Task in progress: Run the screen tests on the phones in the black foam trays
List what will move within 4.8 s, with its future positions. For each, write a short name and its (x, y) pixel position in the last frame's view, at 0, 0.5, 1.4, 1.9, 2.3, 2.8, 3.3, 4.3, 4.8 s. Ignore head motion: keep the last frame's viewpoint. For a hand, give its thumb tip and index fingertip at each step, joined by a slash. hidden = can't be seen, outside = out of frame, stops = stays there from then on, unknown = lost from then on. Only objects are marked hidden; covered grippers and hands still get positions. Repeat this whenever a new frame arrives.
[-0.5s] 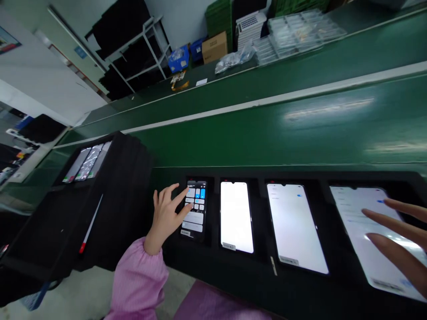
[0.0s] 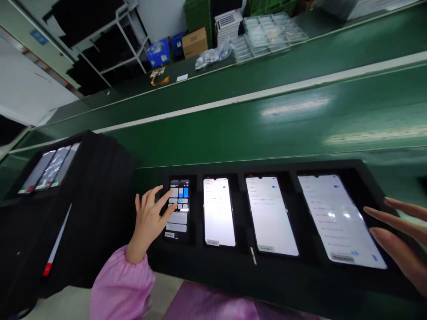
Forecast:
black foam tray with four phones: (242, 213) (238, 165) (305, 114) stops
clear screen film with barcode label: hidden (324, 223) (324, 223) (324, 223) (328, 220) (334, 216) (333, 181) (320, 210) (320, 210)
clear screen film with barcode label: hidden (263, 218) (263, 218) (263, 218) (263, 218) (263, 218) (262, 212) (267, 255) (259, 210)
left hand: (170, 200)/(172, 189) (167, 185)/(152, 167) (252, 180)/(248, 186) (304, 216)/(303, 201) unknown

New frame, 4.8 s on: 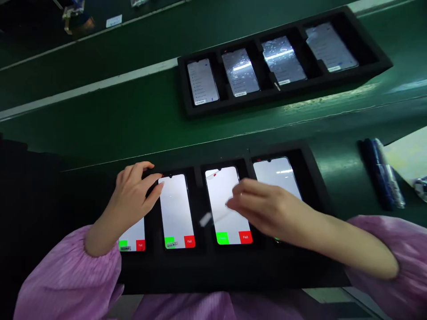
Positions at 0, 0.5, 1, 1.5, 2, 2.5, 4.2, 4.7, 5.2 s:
clear screen film with barcode label: (219, 203) (253, 171) (240, 178) (226, 203) (224, 193) (176, 208) stops
clear screen film with barcode label: (177, 212) (177, 212) (177, 212) (177, 205) (168, 227) (169, 256) (116, 250) (141, 212) (124, 191)
left hand: (157, 183)/(160, 177) (198, 190)/(211, 183) (162, 181)/(161, 180) (162, 207)/(165, 209) (145, 251)/(157, 241) (118, 270)/(131, 275) (66, 260)/(71, 262) (114, 222)/(114, 200) (103, 197)/(94, 186)
right hand: (240, 200)/(234, 207) (277, 175)/(283, 175) (268, 189)/(276, 188) (249, 211)/(250, 214) (251, 199)/(250, 200) (213, 289)/(198, 276) unknown

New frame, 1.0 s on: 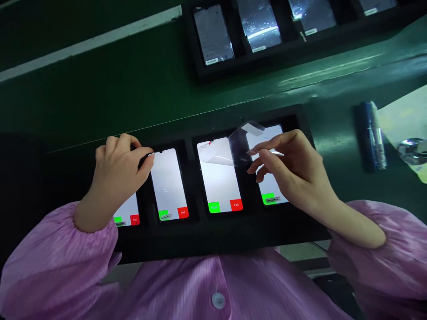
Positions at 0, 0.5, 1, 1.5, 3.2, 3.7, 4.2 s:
clear screen film with barcode label: (232, 147) (218, 174) (217, 164) (169, 182) stops
clear screen film with barcode label: (169, 184) (169, 180) (163, 202) (165, 226) (112, 225) (134, 190) (112, 169)
left hand: (152, 155)/(152, 156) (153, 179)/(155, 181) (140, 223)/(151, 213) (113, 240)/(127, 243) (61, 235)/(64, 236) (105, 198)/(102, 177) (90, 175)/(77, 163)
right hand: (260, 152)/(268, 151) (240, 177)/(241, 180) (243, 165)/(242, 166) (206, 248)/(192, 240) unknown

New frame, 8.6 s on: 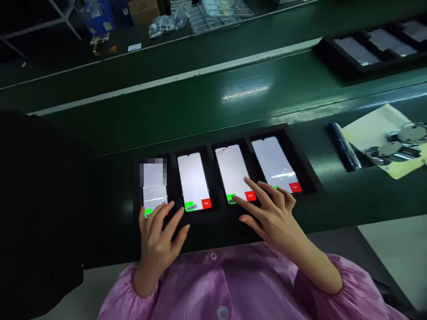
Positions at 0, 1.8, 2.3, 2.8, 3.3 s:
left hand: (176, 224)/(177, 212) (189, 205)/(183, 188) (152, 229)/(151, 211) (189, 222)/(184, 202) (187, 212)/(186, 195)
right hand: (245, 213)/(238, 200) (246, 191)/(239, 176) (279, 200)/(266, 191) (249, 211)/(245, 191) (238, 203)/(240, 184)

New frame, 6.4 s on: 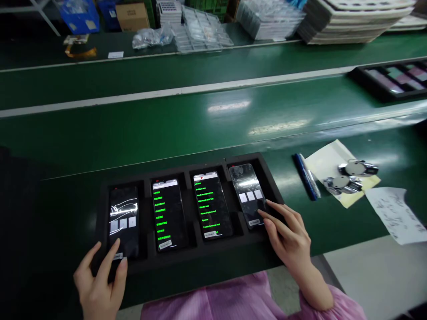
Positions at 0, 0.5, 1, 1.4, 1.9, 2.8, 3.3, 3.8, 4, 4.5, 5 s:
left hand: (123, 259)/(119, 243) (122, 256)/(120, 242) (126, 248)/(110, 229) (171, 242)/(158, 218) (169, 249)/(158, 228) (171, 251)/(167, 231) (169, 249)/(167, 233) (168, 249)/(166, 232) (172, 243)/(168, 230) (160, 244)/(144, 218) (113, 268)/(99, 247)
right hand: (267, 219)/(257, 209) (228, 221)/(221, 209) (220, 230)/(214, 220) (220, 229)/(215, 219) (220, 226)/(215, 218) (208, 222)/(205, 210) (272, 224)/(260, 215) (230, 246)/(221, 228) (223, 240)/(217, 223) (206, 243)/(198, 231) (170, 248)/(169, 230)

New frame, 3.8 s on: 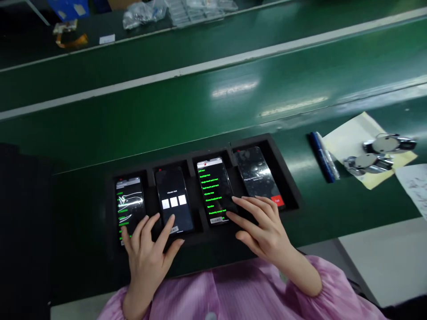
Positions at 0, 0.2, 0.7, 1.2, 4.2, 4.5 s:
left hand: (176, 235)/(172, 219) (179, 229)/(174, 217) (167, 230)/(149, 206) (125, 252)/(110, 234) unknown
right hand: (237, 231)/(228, 214) (230, 226)/(222, 209) (212, 228)/(204, 217) (176, 234)/(174, 217) unknown

